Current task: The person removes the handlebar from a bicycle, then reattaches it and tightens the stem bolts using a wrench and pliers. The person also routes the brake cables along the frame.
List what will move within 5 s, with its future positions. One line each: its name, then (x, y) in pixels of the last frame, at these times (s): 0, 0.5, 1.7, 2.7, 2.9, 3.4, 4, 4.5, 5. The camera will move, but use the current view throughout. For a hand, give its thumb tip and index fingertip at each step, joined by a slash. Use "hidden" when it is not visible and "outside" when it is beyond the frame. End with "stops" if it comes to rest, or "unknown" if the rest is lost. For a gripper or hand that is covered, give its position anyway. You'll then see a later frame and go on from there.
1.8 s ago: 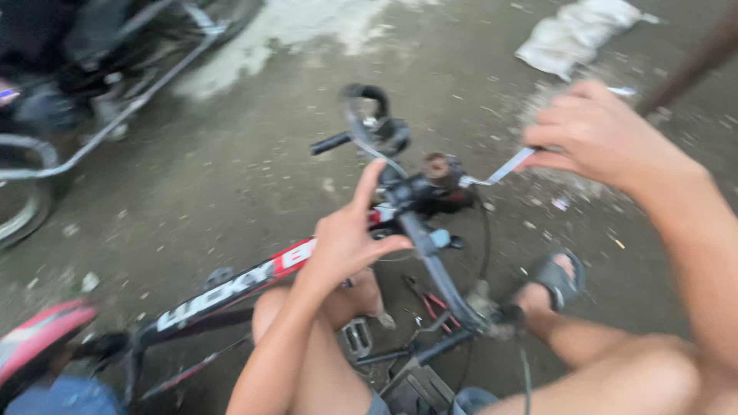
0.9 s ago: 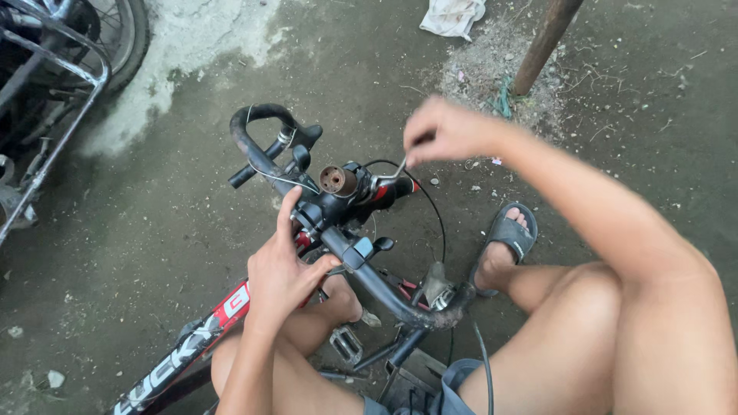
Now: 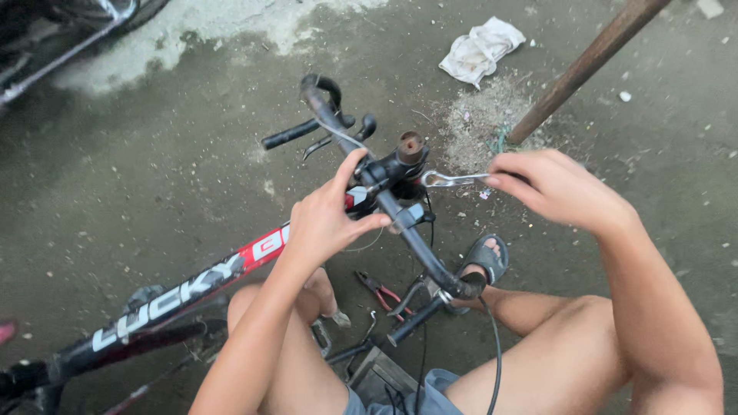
black and red bicycle frame with handlebar: (268, 246) (269, 247) (272, 258) (273, 244) (276, 245) (284, 246) (295, 246) (298, 238) (301, 238)
silver ring wrench: (484, 178) (410, 246) hidden (382, 302) (395, 305) stops
black hand brush: hidden hidden hidden hidden hidden (582, 185) (500, 157) (520, 136) (553, 115)
left hand: (391, 226)/(361, 149) (393, 222)/(362, 146) (398, 226)/(355, 177) (394, 234)/(357, 155) (395, 230)/(363, 152) stops
right hand: (490, 186)/(491, 177) (431, 256)/(426, 237) (408, 291)/(412, 288) (379, 346)/(369, 332) (445, 315)/(433, 294) (576, 190)/(579, 170) (474, 166)/(475, 149) (473, 168)/(491, 152) (484, 142)/(507, 135)

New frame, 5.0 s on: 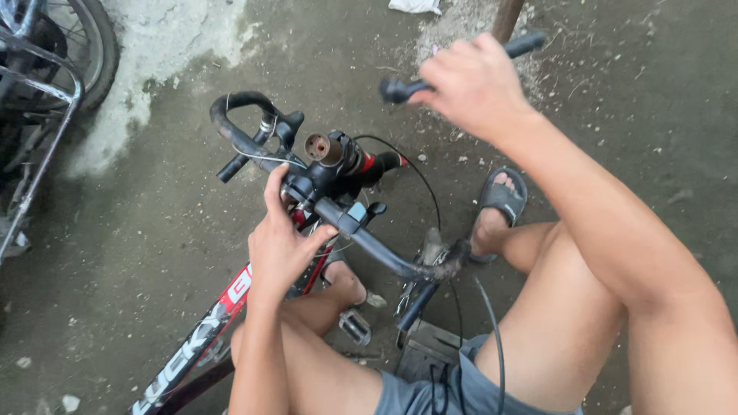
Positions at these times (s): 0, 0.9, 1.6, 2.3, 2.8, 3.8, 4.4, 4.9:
black and red bicycle frame with handlebar: (239, 287) (231, 288) (213, 309) (219, 293) (217, 296) (240, 304) (243, 297) (237, 281)
black hand brush: (461, 68) (425, 116) (378, 225) (361, 228) (367, 223) (365, 221) (367, 211) (373, 200)
black brake cable: (500, 355) (500, 355) (500, 355) (490, 361) (338, 348) outside (350, 269) (342, 281)
left hand: (341, 231)/(279, 169) (342, 230)/(268, 166) (320, 239)/(267, 182) outside/(497, 410) (309, 375)/(301, 359) outside/(287, 403) (319, 309)/(313, 305) (322, 345)/(313, 343)
right hand: (397, 125)/(419, 108) (389, 141)/(416, 130) (373, 266)/(391, 231) (357, 265)/(373, 233) (364, 264)/(374, 231) (370, 260)/(380, 230) (372, 251)/(387, 226) (369, 237)/(384, 222)

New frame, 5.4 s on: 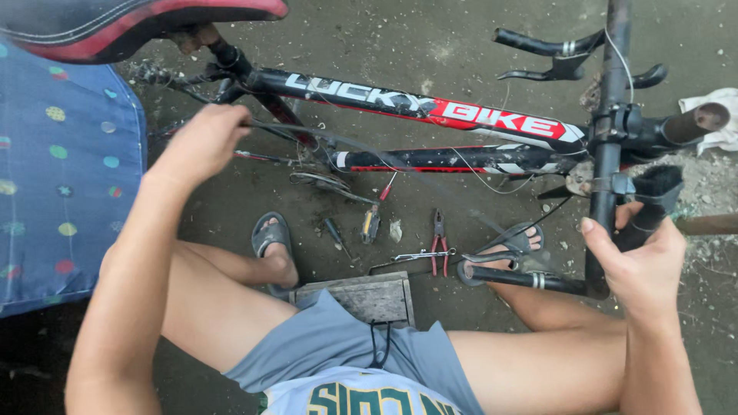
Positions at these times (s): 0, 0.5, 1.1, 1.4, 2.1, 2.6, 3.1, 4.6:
black and red bicycle frame with handlebar: (461, 112) (454, 107) (460, 112) (466, 114) (452, 111) (448, 110) (443, 106) (442, 103)
black hand brush: (648, 214) (652, 206) (645, 234) (649, 229) (659, 214) (653, 218) (647, 218) hidden
black brake cable: (386, 159) (327, 154) (384, 131) (378, 97) (388, 203) (428, 270) stops
left hand: (249, 135)/(250, 125) (201, 130)/(190, 130) (263, 130)/(254, 128) (248, 148)/(242, 140) (256, 166)/(256, 156) (267, 190)/(268, 181) (398, 347)/(405, 342) (593, 125)/(620, 69)
right hand: (588, 223)/(616, 234) (590, 218)/(619, 226) (601, 234)/(627, 245) (611, 239)/(631, 250) (591, 232)/(624, 238) (583, 230)/(617, 228) (581, 231)/(618, 231) (520, 207)/(525, 208)

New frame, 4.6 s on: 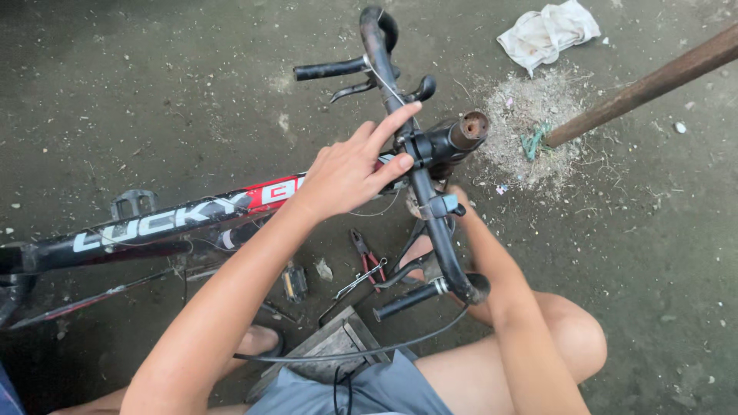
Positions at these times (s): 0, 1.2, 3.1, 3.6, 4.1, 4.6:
black and red bicycle frame with handlebar: (278, 193) (296, 202) (318, 171) (309, 171) (326, 153) (322, 167)
long black cable: hidden hidden hidden outside outside (287, 396)
left hand: (411, 162)/(409, 103) (373, 142)/(347, 113) unknown

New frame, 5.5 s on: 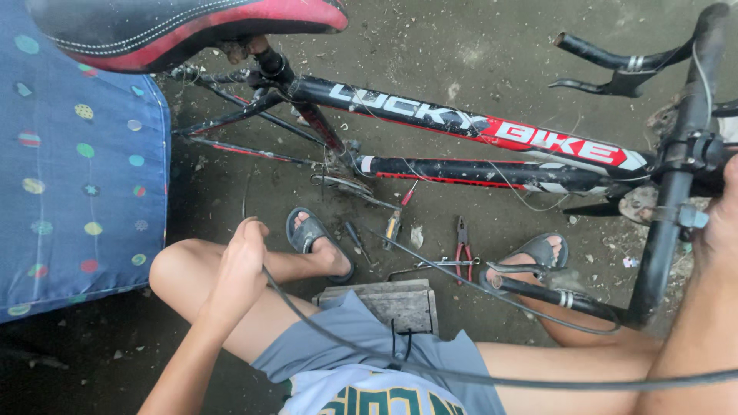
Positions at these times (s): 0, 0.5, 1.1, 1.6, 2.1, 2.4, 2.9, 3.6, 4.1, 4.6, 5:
black and red bicycle frame with handlebar: (514, 133) (514, 132) (509, 136) (509, 139) (518, 145) (502, 157) (507, 146) (507, 151) (500, 149) (495, 155) (498, 156)
long black cable: (427, 370) (462, 200) (485, 197) (488, 179) (500, 175) (503, 195) (477, 164) (475, 173) (490, 173) (491, 220) (492, 174)
left hand: (256, 248)/(260, 227) (286, 183)/(287, 173) (275, 170)/(278, 167) (272, 159)/(270, 152) (278, 106)/(274, 105) (306, 160)/(309, 152) (310, 160)/(316, 137) (317, 166)/(318, 145) (307, 169)/(307, 143) (324, 205)/(332, 179) (282, 146)/(288, 137)
right hand: (736, 170)/(707, 162) (730, 169)/(711, 160) (727, 171)/(709, 169) (727, 171)/(706, 169) outside/(718, 177) (726, 181)/outside (726, 178)/outside (719, 186)/outside (721, 175)/(736, 177) (722, 190)/(703, 188) (713, 189)/(700, 183)

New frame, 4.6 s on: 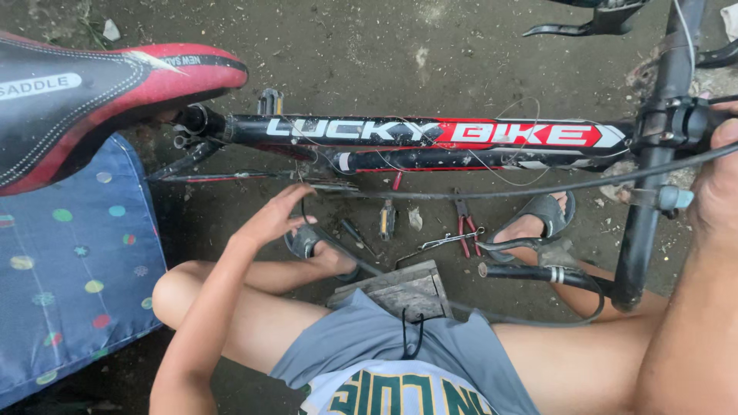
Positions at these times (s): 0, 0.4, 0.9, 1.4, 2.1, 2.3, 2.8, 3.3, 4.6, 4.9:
black and red bicycle frame with handlebar: (472, 133) (475, 132) (473, 134) (484, 124) (484, 124) (481, 128) (463, 129) (486, 135) (481, 131) (476, 128)
long black cable: (484, 195) (480, 140) (493, 143) (454, 106) (519, 78) stops
left hand: (307, 221)/(309, 193) (253, 166)/(258, 155) (292, 159)/(294, 156) (287, 171)/(277, 144) (655, 187)/(673, 141) (653, 161)/(627, 83) (605, 143)/(563, 117) (600, 148)/(551, 120) (646, 164)/(604, 113) (650, 170)/(595, 117)
right hand: (726, 134)/(706, 131) (717, 133)/(702, 126) (720, 134)/(700, 125) outside (729, 120)/outside (728, 122)/outside (673, 252)/(675, 253) (538, 251)/(552, 249) (534, 281)/(533, 281) (727, 398)/(715, 393)

